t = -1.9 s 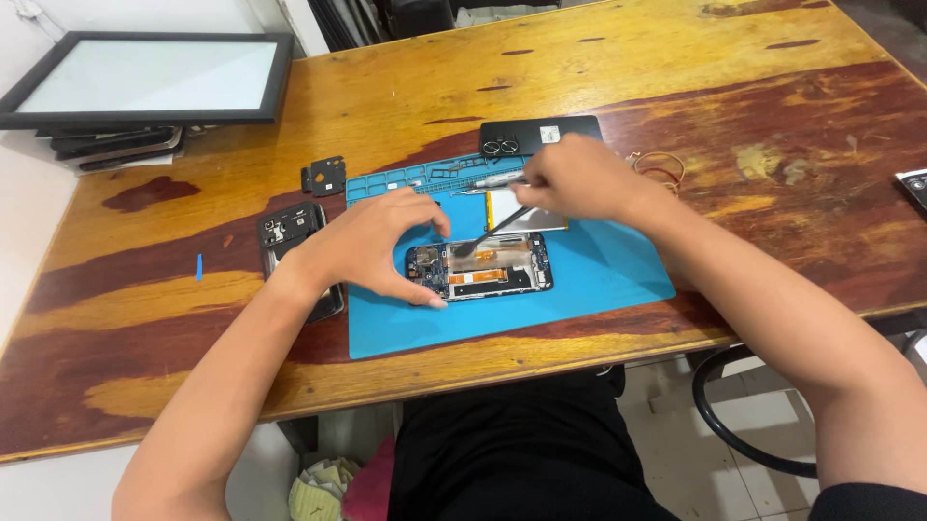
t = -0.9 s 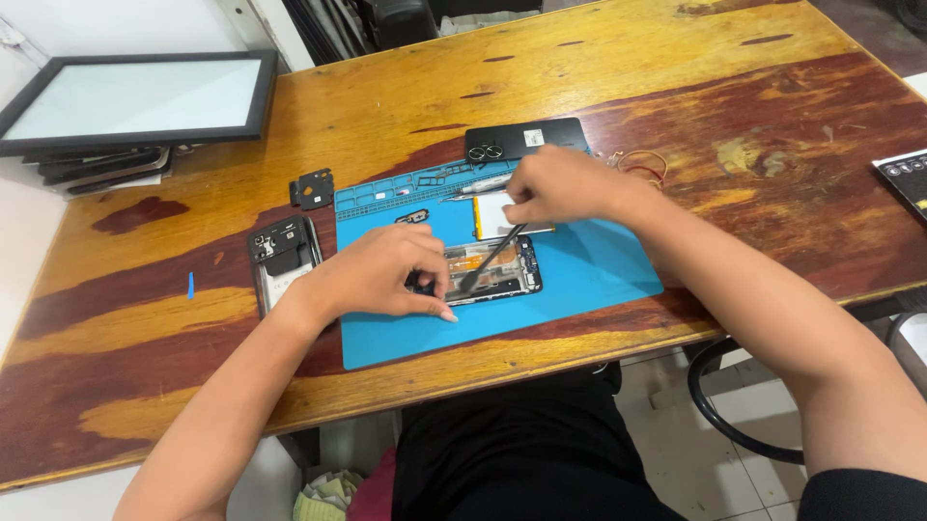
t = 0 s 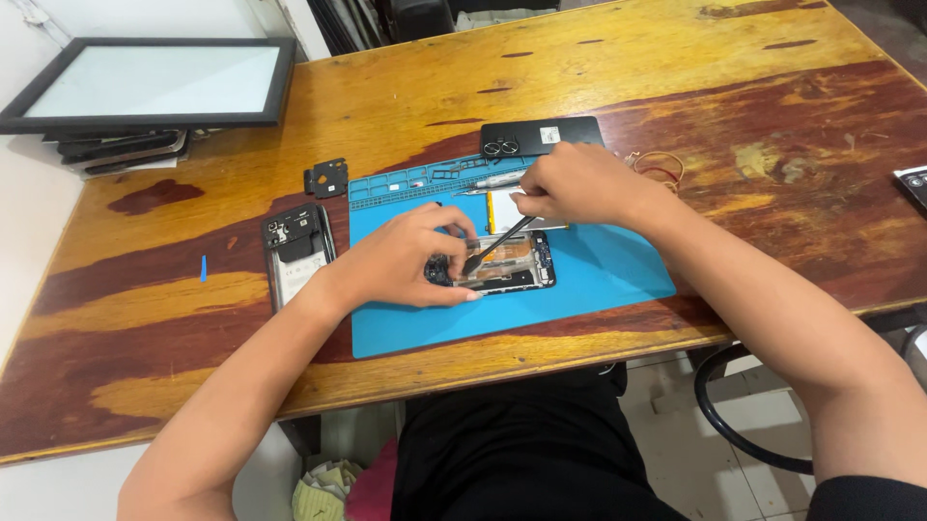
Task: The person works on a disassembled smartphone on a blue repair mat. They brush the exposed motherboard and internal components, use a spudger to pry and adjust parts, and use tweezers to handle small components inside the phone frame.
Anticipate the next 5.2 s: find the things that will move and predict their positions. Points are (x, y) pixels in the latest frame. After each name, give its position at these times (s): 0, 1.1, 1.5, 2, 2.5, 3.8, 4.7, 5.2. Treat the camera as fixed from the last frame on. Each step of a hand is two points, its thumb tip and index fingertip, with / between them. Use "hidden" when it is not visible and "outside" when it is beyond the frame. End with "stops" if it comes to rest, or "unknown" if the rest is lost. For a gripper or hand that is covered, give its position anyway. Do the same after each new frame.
black cleaning brush: (510, 232) (517, 227) (540, 213) (536, 215) (530, 217) (520, 230) (536, 213) (546, 220)
left hand: (471, 303)/(442, 280) (475, 309)/(455, 271) (477, 309)/(459, 271) (478, 310)/(458, 271) (477, 309)/(458, 270) (475, 307)/(463, 266) stops
right hand: (521, 201)/(542, 204) (507, 200)/(546, 190) (520, 202)/(572, 181) (517, 198)/(564, 185) (515, 195)/(555, 191) (506, 208)/(541, 204) (522, 188)/(554, 182) (527, 201)/(566, 188)

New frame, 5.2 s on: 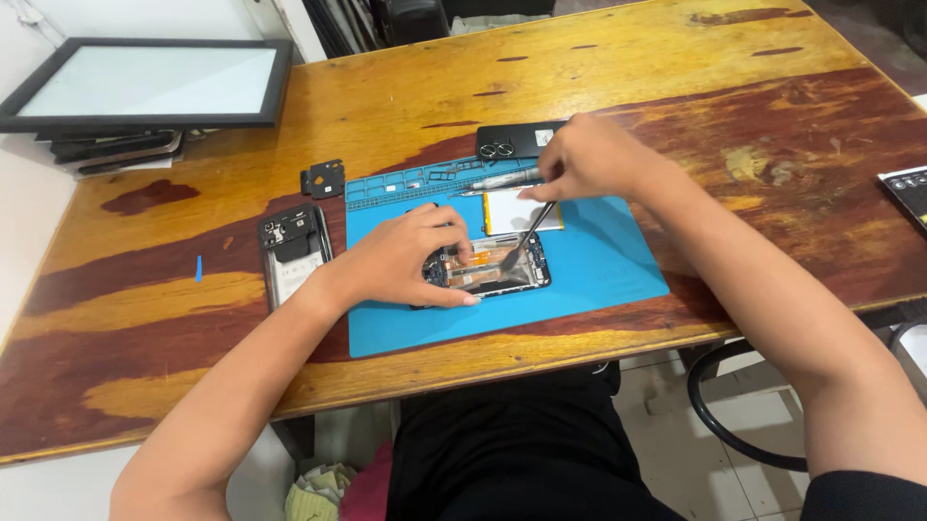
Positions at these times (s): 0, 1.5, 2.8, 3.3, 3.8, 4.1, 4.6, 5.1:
black cleaning brush: (539, 220) (550, 214) (553, 216) (555, 193) (517, 139) (483, 210) (478, 214) (488, 223)
left hand: (468, 306)/(459, 266) (478, 313)/(469, 284) stops
right hand: (521, 201)/(559, 189) (537, 193)/(571, 182) (544, 186)/(574, 175) (554, 158)/(580, 156) (524, 192)/(551, 171) (523, 252)/(519, 230) (518, 248)/(516, 233) (521, 241)/(513, 227)

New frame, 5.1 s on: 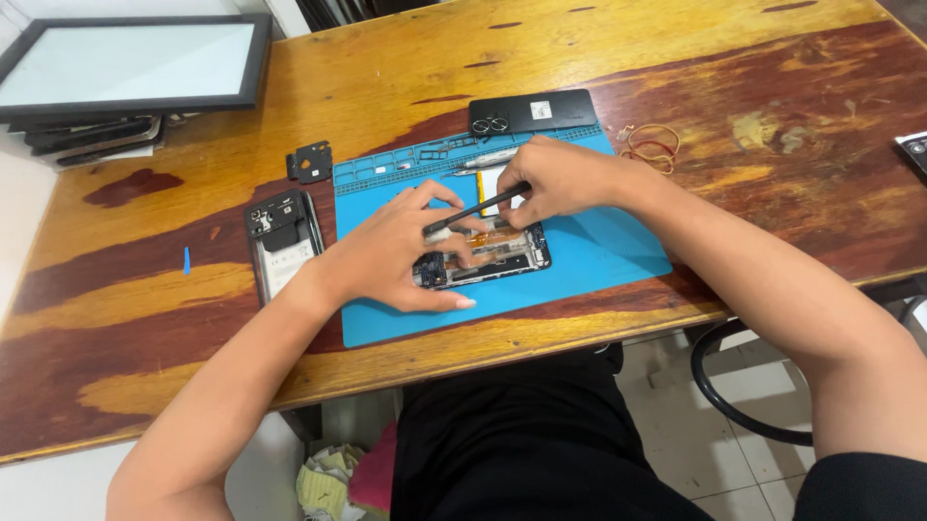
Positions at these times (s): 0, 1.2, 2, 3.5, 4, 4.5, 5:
black cleaning brush: (481, 205) (540, 202) (546, 201) (456, 187) (408, 154) (409, 161) (413, 153)
metal tweezers: (481, 169) (481, 169) (481, 169) (481, 169) (481, 169) (520, 133) (586, 77)
left hand: (466, 311)/(463, 270) (464, 309)/(458, 271) (465, 307)/(460, 270) (438, 210)/(428, 206) (392, 174)/(378, 178) (406, 190)/(383, 174) (463, 269)/(437, 220)
right hand: (516, 223)/(508, 209) (562, 206)/(585, 205) (573, 206)/(608, 202) (499, 166)/(503, 175) (558, 169)/(547, 155) (551, 120)/(544, 116) outside

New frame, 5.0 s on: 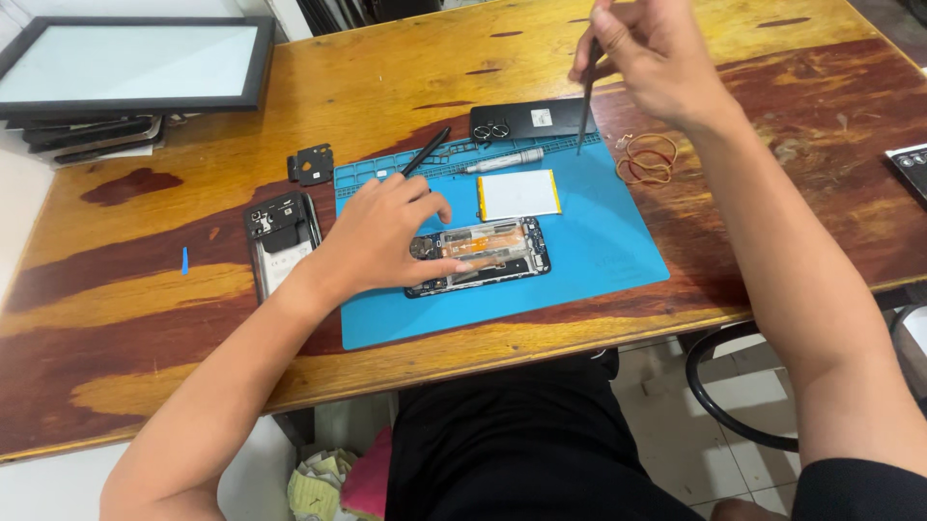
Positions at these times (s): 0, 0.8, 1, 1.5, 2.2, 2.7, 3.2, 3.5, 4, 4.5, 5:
metal tweezers: (588, 90) (504, 221) (507, 217) (498, 220) (477, 238) hidden hidden hidden (486, 197) (482, 219) (476, 223)
left hand: (462, 274)/(437, 225) (464, 275)/(449, 231) (465, 274)/(452, 232) (463, 274)/(458, 246) (461, 271)/(457, 252) (460, 271)/(455, 253) (459, 273)/(453, 254) (462, 276)/(454, 242) (462, 276)/(453, 234) (464, 274)/(458, 230) (464, 274)/(459, 228)
right hand: (582, 3)/(579, 5) (515, 228)/(505, 223) (512, 228)/(509, 229) (506, 230)/(501, 224) (500, 249)/(496, 233) (493, 252)/(495, 236) (496, 248)/(497, 233) (494, 240)/(501, 222) (498, 201)/(514, 190) (507, 233)/(503, 230) (518, 241)/(485, 225)

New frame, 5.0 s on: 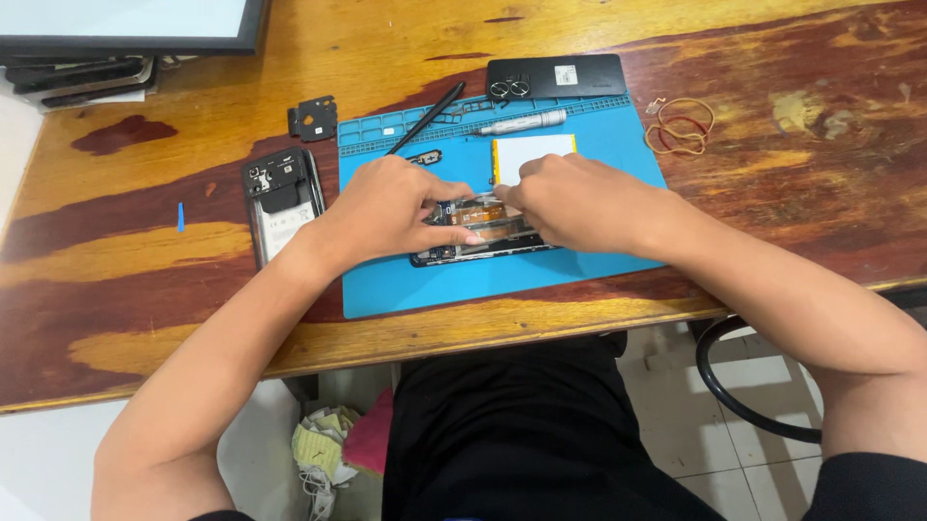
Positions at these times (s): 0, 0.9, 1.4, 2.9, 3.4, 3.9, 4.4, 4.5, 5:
metal tweezers: (495, 194) (498, 197) (495, 198) (524, 169) (517, 200) (509, 209) stops
right hand: (533, 213)/(498, 194) (531, 220)/(507, 206) (525, 217)/(500, 201) (567, 169)/(533, 164) (553, 205)/(557, 195) (552, 220)/(534, 206) stops

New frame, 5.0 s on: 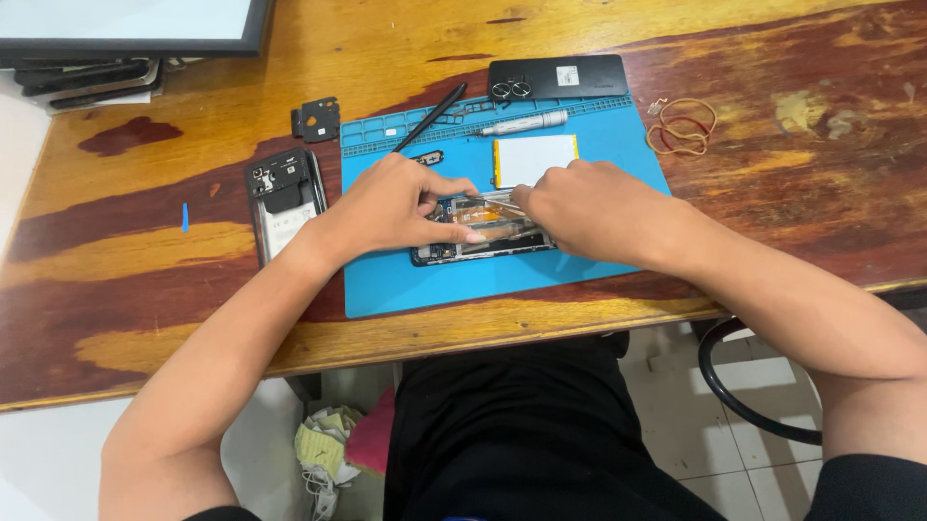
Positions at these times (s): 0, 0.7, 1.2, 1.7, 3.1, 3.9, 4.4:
metal tweezers: (508, 207) (508, 206) (504, 204) (510, 202) (512, 197) (521, 191) (521, 192)
right hand: (558, 218)/(535, 201) (555, 218)/(534, 201) (548, 212)/(529, 197) (552, 212)/(538, 200) (549, 200)/(543, 194) stops

